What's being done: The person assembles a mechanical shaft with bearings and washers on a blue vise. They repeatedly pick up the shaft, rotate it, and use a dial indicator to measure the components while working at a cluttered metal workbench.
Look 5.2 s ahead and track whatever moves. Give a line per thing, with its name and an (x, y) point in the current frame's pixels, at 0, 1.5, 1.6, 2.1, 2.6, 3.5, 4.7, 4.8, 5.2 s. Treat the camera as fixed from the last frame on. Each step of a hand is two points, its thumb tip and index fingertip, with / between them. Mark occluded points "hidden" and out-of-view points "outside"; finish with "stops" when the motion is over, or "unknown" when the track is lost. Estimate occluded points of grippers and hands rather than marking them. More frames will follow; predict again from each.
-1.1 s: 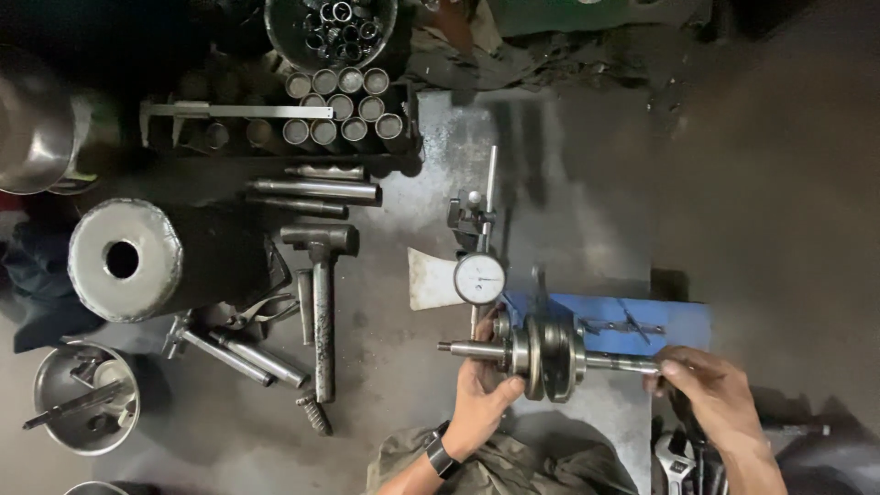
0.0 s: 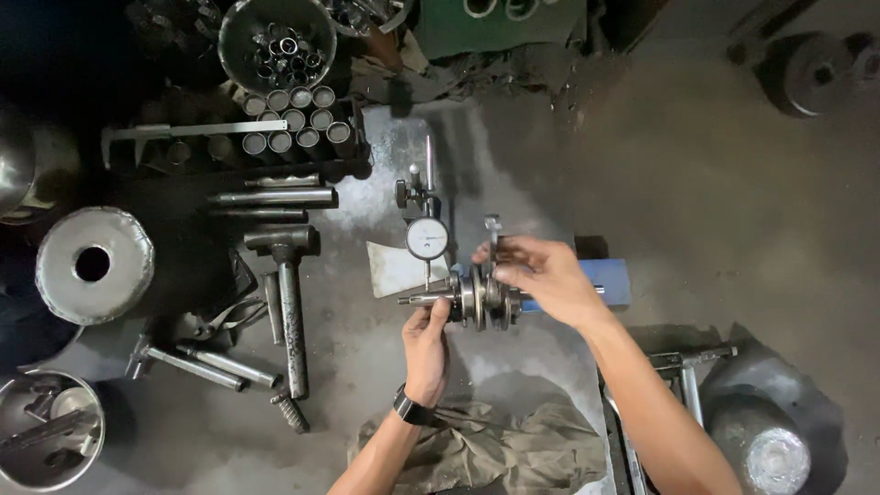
steel crankshaft with connecting rod: (488, 297) (510, 275) (532, 316) (504, 371) (461, 356) (110, 258) (60, 256) stops
left hand: (441, 304)/(452, 304) (389, 326)/(385, 306) (386, 323)/(398, 289) (457, 349)/(507, 333) (338, 346)/(376, 291) (1, 270)/(3, 259) (388, 285)/(376, 260) (408, 262)/(402, 251) (424, 302)/(422, 258)
right hand: (500, 274)/(485, 251) (538, 292)/(535, 270) (547, 315)/(537, 296) (569, 393)/(544, 367) (447, 394)/(436, 361) (190, 210)/(129, 115) (502, 331)/(494, 318) (509, 362)/(502, 351) (483, 410)/(479, 403)

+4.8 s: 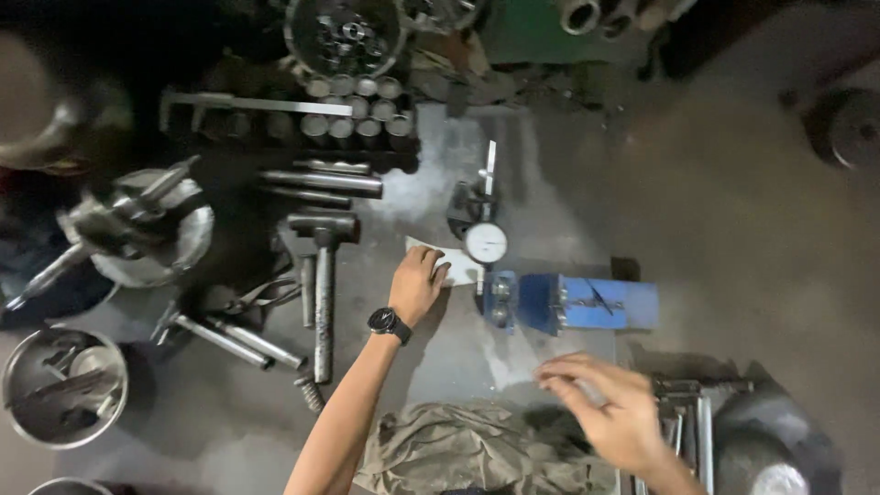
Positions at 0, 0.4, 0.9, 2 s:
flat pale metal wedge: (443, 264) (434, 278) (485, 399) (514, 303)
left hand: (447, 268)/(442, 257) (456, 309)/(459, 266) (498, 389)/(465, 343) (459, 251)/(450, 240)
right hand: (558, 378)/(551, 368) (508, 421)/(503, 413) (508, 470)/(530, 467) (529, 403)/(528, 414)

